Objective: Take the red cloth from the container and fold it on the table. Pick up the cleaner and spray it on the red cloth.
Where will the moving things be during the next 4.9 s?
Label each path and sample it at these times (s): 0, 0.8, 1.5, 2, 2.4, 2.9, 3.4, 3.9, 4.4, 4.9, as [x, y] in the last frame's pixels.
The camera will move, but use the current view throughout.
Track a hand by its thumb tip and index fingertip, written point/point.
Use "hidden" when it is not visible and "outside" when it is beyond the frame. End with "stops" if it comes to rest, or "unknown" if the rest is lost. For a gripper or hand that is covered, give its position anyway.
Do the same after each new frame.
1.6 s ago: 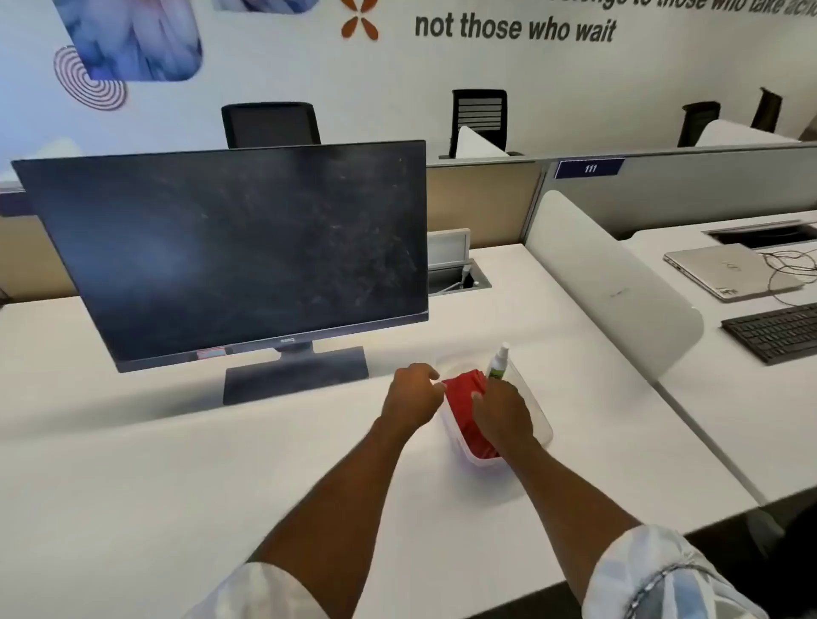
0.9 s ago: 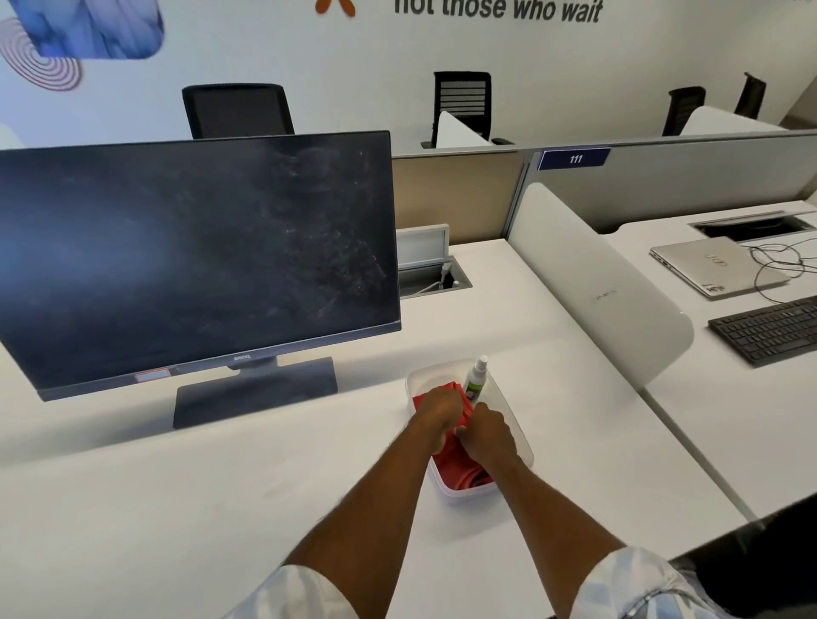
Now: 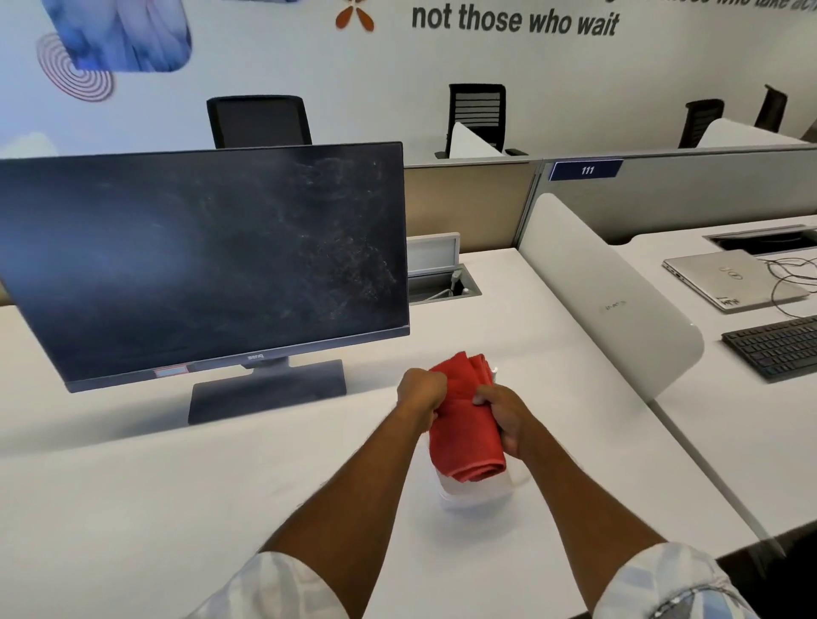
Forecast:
red cloth: [465, 421] [308, 430] [291, 474] [294, 475] stops
small white spray bottle: [494, 371] [494, 371] [494, 371] [494, 371] [494, 371] [494, 371] [482, 382] [476, 369] [385, 337] [309, 419]
left hand: [439, 387]/[442, 387] [296, 422]/[302, 389] [290, 490]/[280, 430] [296, 485]/[276, 434] [336, 395]/[321, 375] [457, 387]/[441, 357] [490, 384]/[485, 378] [483, 365]/[481, 356] [384, 337]/[380, 323] [283, 412]/[292, 401]
right hand: [470, 404]/[459, 395] [319, 420]/[325, 389] [316, 469]/[320, 416] [313, 467]/[322, 416] [355, 400]/[365, 384] [484, 370]/[486, 361] [487, 374]/[491, 361] [481, 353]/[479, 351] [380, 315]/[384, 304] [278, 404]/[287, 381]

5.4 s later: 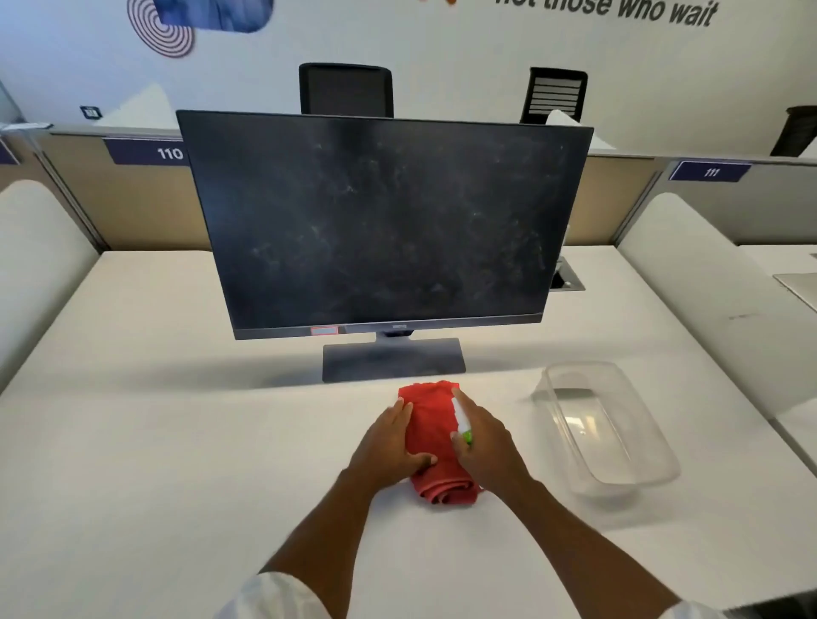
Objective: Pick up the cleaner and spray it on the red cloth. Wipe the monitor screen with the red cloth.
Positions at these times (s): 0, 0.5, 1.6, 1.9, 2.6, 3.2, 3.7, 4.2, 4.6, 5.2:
red cloth: [434, 440] [433, 438] [437, 440] [444, 442] [455, 444] [446, 437] [446, 437] [446, 437] [453, 444] [440, 438]
small white spray bottle: [462, 424] [458, 426] [471, 431] [501, 442] [523, 414] [560, 429] [568, 442] [563, 453] stops
left hand: [440, 454]/[409, 400] [444, 460]/[406, 402] [448, 478]/[405, 401] [449, 478]/[405, 402] [457, 429]/[428, 393] [554, 446]/[556, 436] [563, 455]/[557, 443] [559, 431]/[524, 396] [434, 418]/[401, 412] [418, 415]/[414, 422]
right hand: [453, 429]/[457, 388] [453, 435]/[452, 399] [463, 437]/[460, 404] [492, 454]/[492, 422] [512, 412]/[515, 400] [561, 418]/[557, 418] [564, 442]/[565, 439] [552, 385]/[557, 373] [481, 410]/[480, 425] [450, 418]/[449, 421]

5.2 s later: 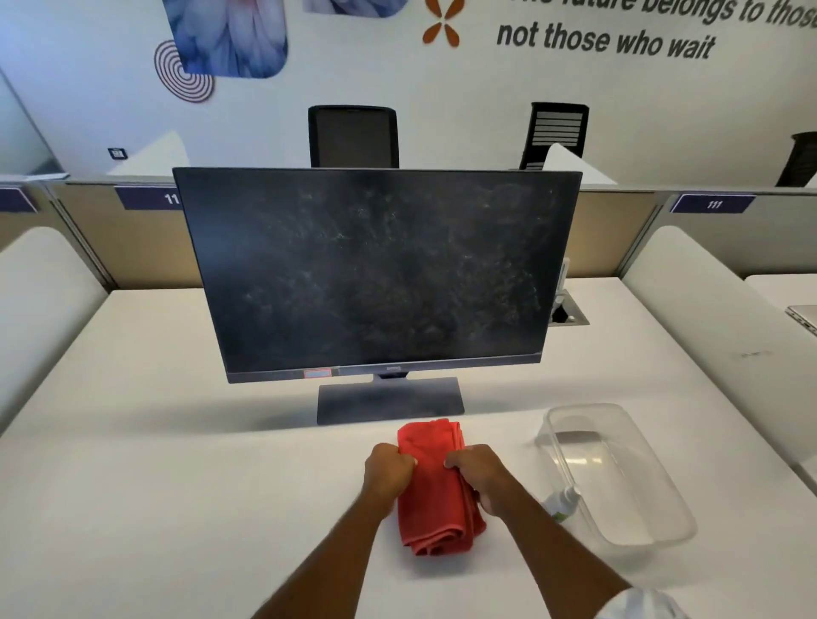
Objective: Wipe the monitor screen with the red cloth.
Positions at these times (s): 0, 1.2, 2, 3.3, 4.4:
red cloth: [434, 488] [528, 307] [528, 210] [461, 255] [569, 185]
left hand: [412, 462]/[408, 469] [468, 277]/[464, 281] [463, 152]/[445, 186] [472, 145]/[448, 193] [466, 150]/[447, 193]
right hand: [445, 465]/[444, 468] [538, 294]/[545, 281] [495, 214]/[546, 177] [424, 284]/[439, 241] [557, 185]/[594, 157]

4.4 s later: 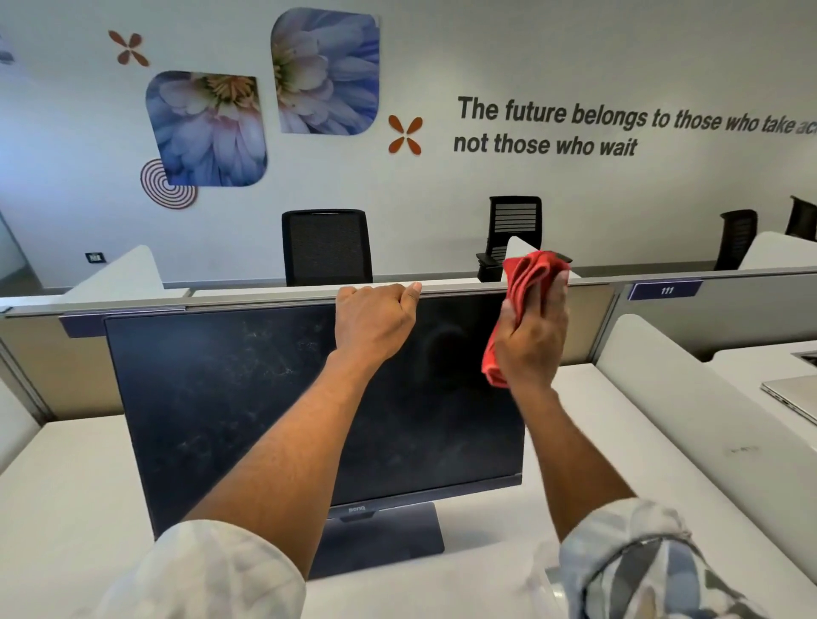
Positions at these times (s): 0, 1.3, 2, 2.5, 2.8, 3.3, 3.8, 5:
red cloth: [521, 306] [485, 386] [520, 388] [400, 443] [506, 423] [426, 466] [507, 462] [473, 428]
right hand: [510, 303]/[541, 275] [450, 395]/[476, 365] [496, 391]/[528, 371] [384, 473]/[385, 435] [483, 432]/[510, 412] [406, 499]/[427, 468] [474, 471]/[506, 460] [434, 448]/[464, 417]

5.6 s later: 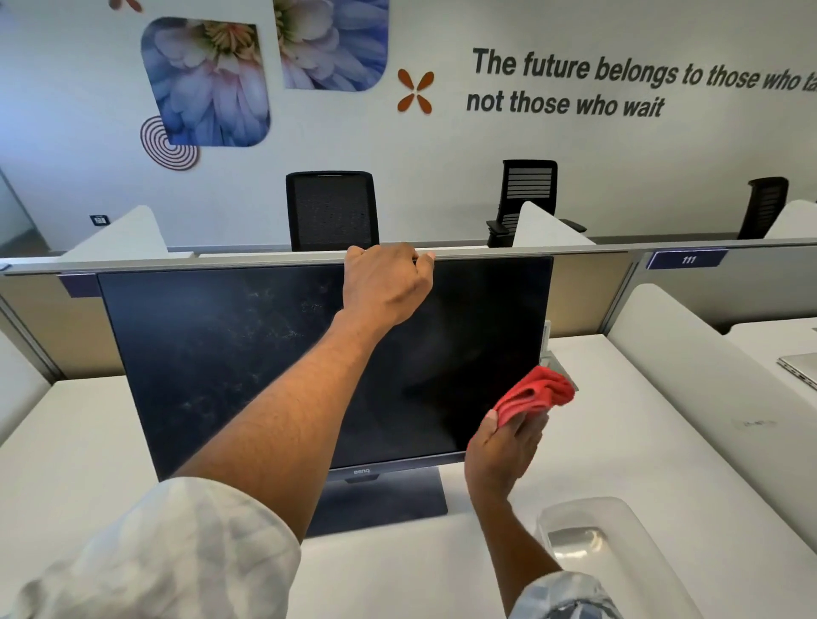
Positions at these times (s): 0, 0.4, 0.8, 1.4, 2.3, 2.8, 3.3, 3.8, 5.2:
red cloth: [530, 398] [412, 443] [520, 422] [413, 443] [415, 413] [370, 360] [428, 302] [405, 299] [326, 366]
left hand: [426, 246]/[413, 276] [425, 245]/[412, 272] [424, 247]/[413, 273] [421, 246]/[411, 274] [424, 241]/[412, 275] [427, 235]/[412, 267] [437, 236]/[420, 278] [398, 219]/[389, 265] [321, 240]/[302, 292]
right hand: [496, 412]/[528, 398] [403, 476]/[410, 442] [506, 430]/[532, 419] [394, 476]/[410, 443] [404, 444]/[415, 406] [312, 402]/[321, 351] [402, 309]/[430, 274] [385, 324]/[408, 285] [290, 395]/[319, 340]

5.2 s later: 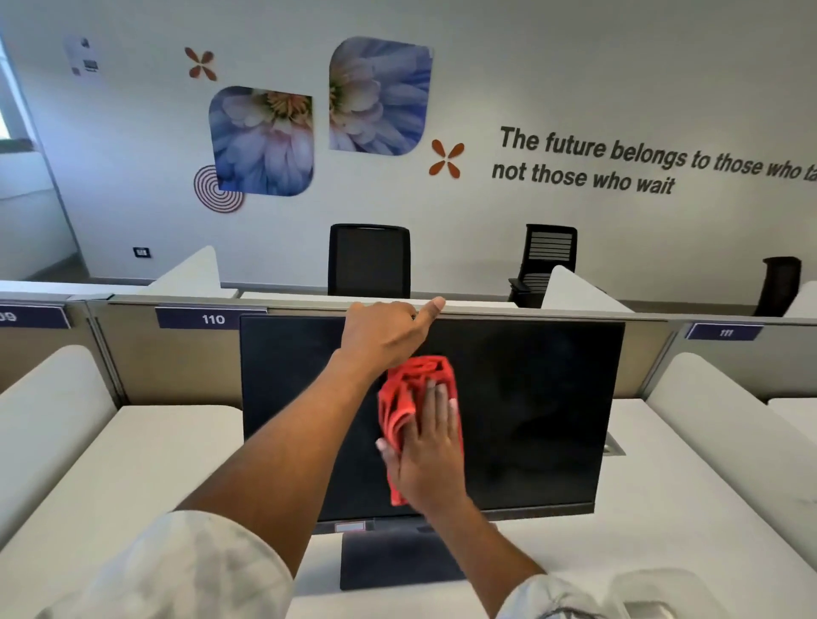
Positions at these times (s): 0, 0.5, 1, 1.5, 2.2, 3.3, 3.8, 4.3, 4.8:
red cloth: [417, 411] [492, 473] [498, 493] [449, 479] [407, 361] [352, 354] [276, 357] [291, 496] [285, 365]
left hand: [442, 299]/[410, 341] [416, 301]/[416, 322] [417, 302]/[414, 327] [416, 301]/[412, 322] [251, 287]/[267, 293] [248, 295]/[279, 314] [244, 300]/[282, 318] [246, 301]/[276, 314] [248, 301]/[280, 326]
right hand: [382, 437]/[412, 386] [453, 484]/[496, 463] [479, 509]/[495, 487] [429, 503]/[449, 463] [387, 376]/[406, 334] [337, 358]/[367, 315] [235, 366]/[254, 314] [280, 545]/[271, 491] [249, 375]/[265, 321]

